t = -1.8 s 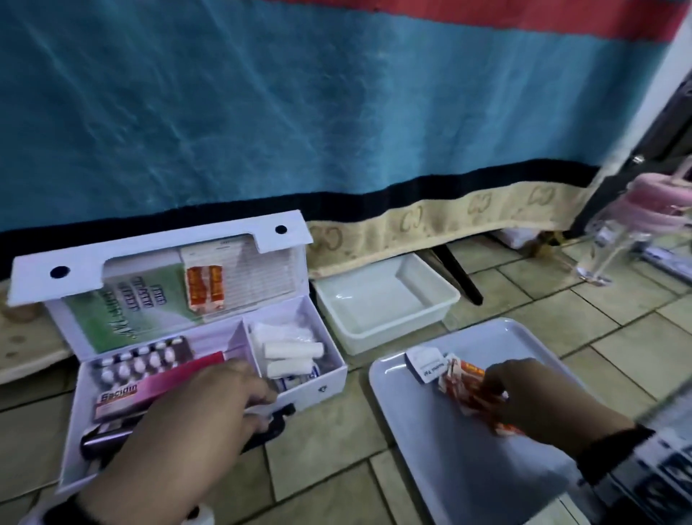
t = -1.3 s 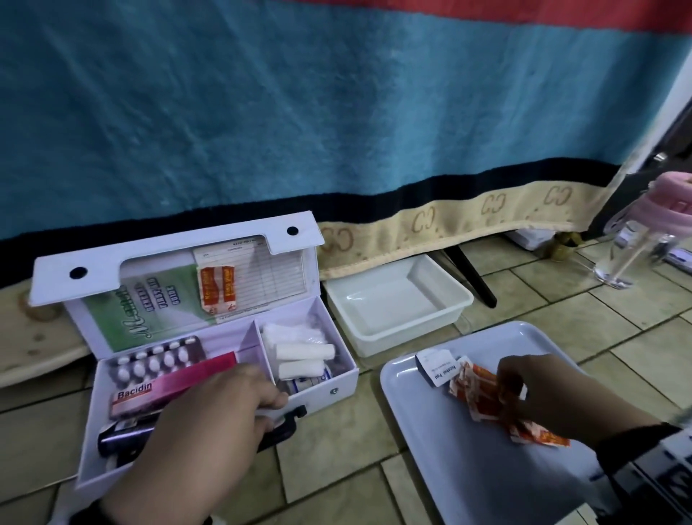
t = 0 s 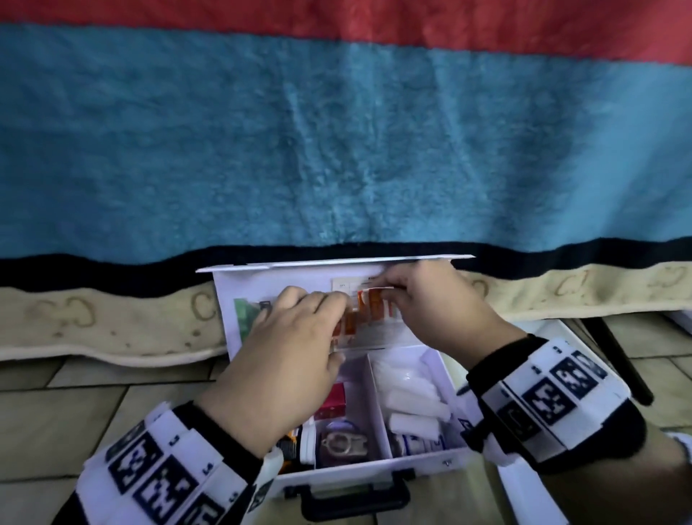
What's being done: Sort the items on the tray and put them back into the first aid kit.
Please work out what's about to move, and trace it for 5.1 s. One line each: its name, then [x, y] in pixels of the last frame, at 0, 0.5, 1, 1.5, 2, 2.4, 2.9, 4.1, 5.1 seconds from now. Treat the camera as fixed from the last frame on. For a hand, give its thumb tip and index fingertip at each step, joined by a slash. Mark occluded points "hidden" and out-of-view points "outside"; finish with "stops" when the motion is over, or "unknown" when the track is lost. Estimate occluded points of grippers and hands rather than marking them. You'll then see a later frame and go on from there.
orange adhesive bandage packet: [375, 303] [364, 319] [370, 322] [378, 324] stops
orange adhesive bandage packet: hidden hidden hidden hidden [653, 519] [635, 514] [641, 520] outside [507, 401]
white first aid kit lid with snap flap: [330, 292] [335, 293] [338, 293] [335, 314] stops
left hand: [354, 343]/[359, 293] [357, 346]/[358, 289] [360, 351]/[358, 277] [422, 411]/[426, 357] [405, 462]/[413, 442] [400, 466]/[410, 453] [395, 456]/[413, 458] [397, 459]/[411, 438] [393, 387]/[390, 367]
right hand: [379, 288]/[361, 287] [349, 301]/[357, 313] [364, 301]/[368, 310] [501, 363]/[479, 334] outside/[636, 498] [644, 508]/[640, 510] [660, 513]/[633, 494] [691, 518]/outside [493, 419]/[500, 420]

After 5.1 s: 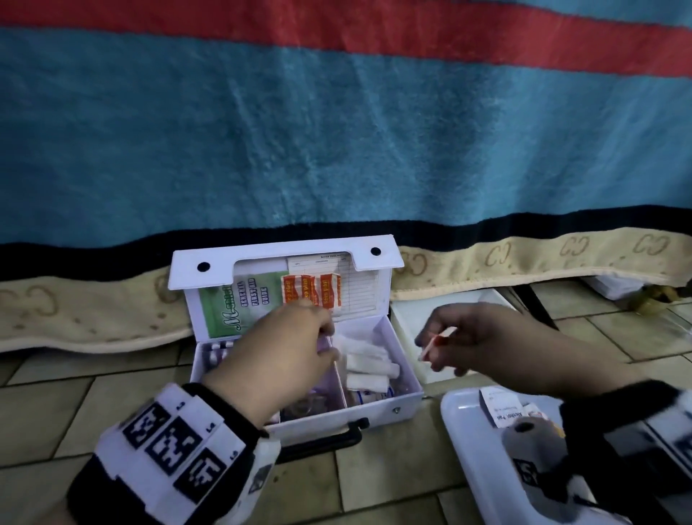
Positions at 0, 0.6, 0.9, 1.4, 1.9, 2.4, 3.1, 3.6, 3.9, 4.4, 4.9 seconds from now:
orange adhesive bandage packet: [435, 344] [346, 260] [343, 250] [346, 287] [345, 297] [350, 292] stops
orange adhesive bandage packet: hidden hidden hidden hidden hidden [569, 438] [556, 435] [587, 426] [469, 374] [375, 217] [353, 256]
white first aid kit lid with snap flap: [288, 284] [285, 260] [285, 259] [287, 264] [289, 262] [290, 284] [290, 284] [290, 284] [290, 284] [283, 255] [286, 257]
left hand: [344, 345]/[342, 330] [329, 304]/[337, 252] [322, 305]/[336, 261] [320, 305]/[336, 261] [324, 309]/[330, 269] [376, 331]/[378, 302] [365, 396]/[392, 398] [368, 392]/[386, 389] [381, 342]/[369, 322] [336, 300]/[347, 254] [336, 306]/[351, 256]
right hand: [423, 359]/[428, 358] [355, 254]/[357, 251] [352, 244]/[348, 240] [331, 263]/[352, 283] [326, 259]/[354, 281] [525, 286]/[532, 317] [554, 421]/[557, 420] [591, 418]/[591, 440] [471, 373]/[465, 381] [376, 224]/[376, 229] [363, 248]/[354, 247]

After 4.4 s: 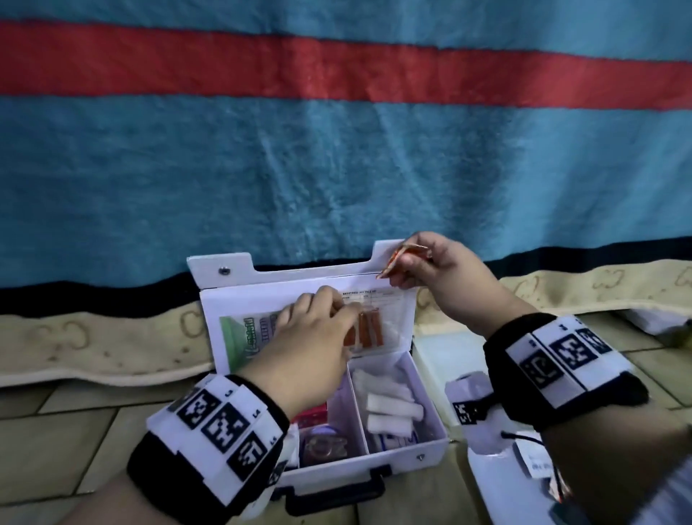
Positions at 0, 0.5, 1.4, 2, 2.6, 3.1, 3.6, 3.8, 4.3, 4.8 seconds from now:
orange adhesive bandage packet: [398, 258] [374, 296] [375, 305] [373, 330] [373, 334] [384, 326] stops
orange adhesive bandage packet: hidden hidden hidden hidden hidden hidden hidden hidden [616, 519] [595, 499]
white first aid kit lid with snap flap: [305, 294] [307, 296] [306, 302] [308, 307] [308, 306] [307, 304] [308, 300] [309, 300] [308, 324] [308, 324]
left hand: [357, 339]/[368, 290] [357, 345]/[372, 293] [361, 346]/[370, 299] [362, 350]/[371, 309] [361, 352]/[368, 311] [361, 349]/[370, 298] [363, 349]/[367, 289] [362, 351]/[363, 287] [437, 423]/[440, 399] [413, 427]/[423, 452]
right hand: [398, 261]/[397, 267] [384, 286]/[375, 284] [387, 290]/[359, 290] [396, 314]/[389, 326] [383, 305]/[371, 304] [388, 296]/[365, 297] [380, 288]/[371, 292] [390, 288]/[372, 287] [594, 487]/[587, 462] outside/[609, 499]

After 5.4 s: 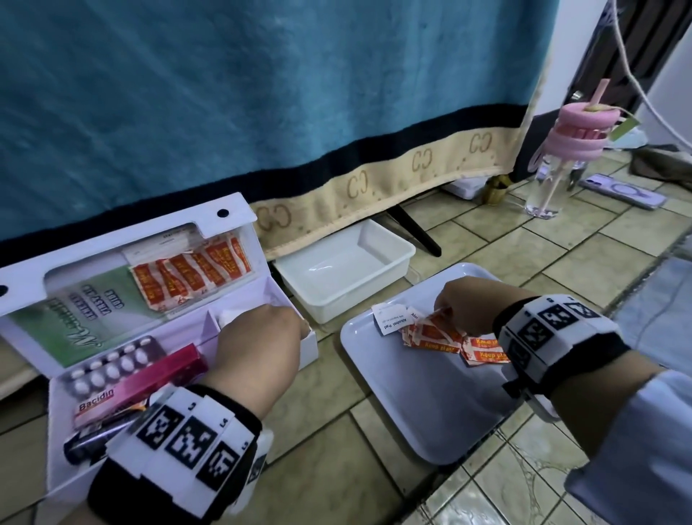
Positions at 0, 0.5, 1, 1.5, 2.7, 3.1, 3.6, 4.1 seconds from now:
orange adhesive bandage packet: [441, 323] [446, 320] [315, 300] [177, 220] [142, 271] [148, 277] [156, 283] [156, 283]
white first aid kit lid with snap flap: [132, 281] [132, 281] [132, 281] [118, 258] [125, 259] [128, 271] [127, 279] [127, 279]
left hand: [278, 336]/[301, 329] [281, 339]/[307, 331] [233, 321]/[224, 280] [175, 294]/[148, 245] [131, 293]/[127, 238] [189, 280]/[173, 227] [279, 337]/[295, 341] [277, 338]/[293, 341]
right hand: [451, 314]/[445, 322] [453, 312]/[452, 316] [313, 307]/[309, 305] [181, 221]/[179, 217] [159, 243]/[142, 250] [318, 216]/[309, 221] [476, 349]/[474, 334] [489, 330]/[480, 324]

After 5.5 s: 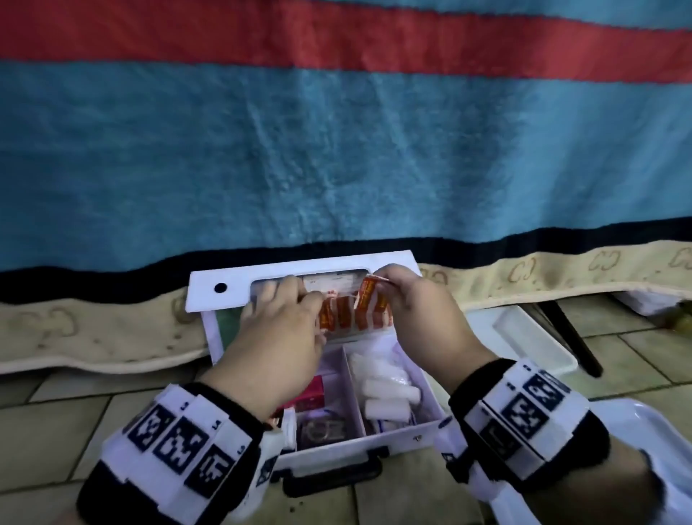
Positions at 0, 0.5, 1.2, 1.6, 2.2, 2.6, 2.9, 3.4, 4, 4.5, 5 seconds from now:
orange adhesive bandage packet: [367, 293] [347, 298] [348, 315] [355, 309] stops
orange adhesive bandage packet: hidden hidden hidden hidden [663, 524] [645, 511] [636, 510] [682, 459] [295, 301] [233, 298] [230, 299]
white first aid kit lid with snap flap: [306, 294] [303, 285] [308, 288] [305, 288] [303, 310] [303, 310] [303, 310] [303, 310] [301, 283] stops
left hand: [332, 322]/[329, 282] [324, 333]/[333, 293] [329, 336]/[334, 278] [342, 337]/[333, 264] [409, 433]/[421, 427] [386, 429]/[383, 442] [390, 426]/[379, 440] [397, 435]/[400, 427] [220, 315]/[225, 229] [183, 292]/[213, 232] [164, 290]/[208, 240]
right hand: [378, 282]/[367, 292] [355, 284]/[342, 278] [339, 291]/[348, 304] [357, 284]/[345, 280] [619, 470]/[594, 435] [647, 487]/[611, 461] [636, 484]/[614, 473] [684, 432]/[677, 416] [304, 305]/[287, 283] [249, 290]/[224, 296] [246, 273]/[209, 259]

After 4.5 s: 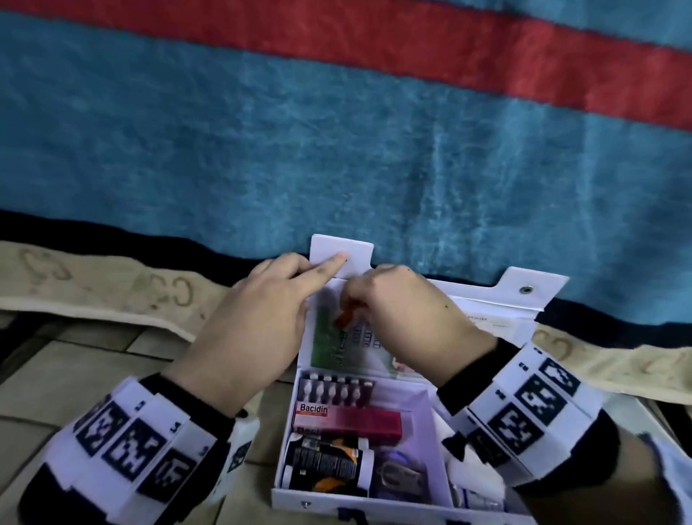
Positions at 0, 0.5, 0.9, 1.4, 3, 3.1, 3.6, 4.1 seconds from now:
orange adhesive bandage packet: [346, 313] [347, 315] [341, 327] [339, 335] [342, 341] stops
white first aid kit lid with snap flap: [424, 314] [425, 316] [423, 316] [422, 319] [415, 341] stops
left hand: [302, 295]/[346, 243] [287, 289]/[336, 248] [286, 291]/[338, 244] [289, 292]/[338, 242] [468, 483]/[457, 472] [457, 522]/[446, 508] [431, 491]/[446, 504] [397, 473]/[399, 487]
right hand: [362, 308]/[335, 308] [368, 293]/[334, 268] [358, 300]/[329, 267] [358, 315]/[339, 292] outside outside outside unknown

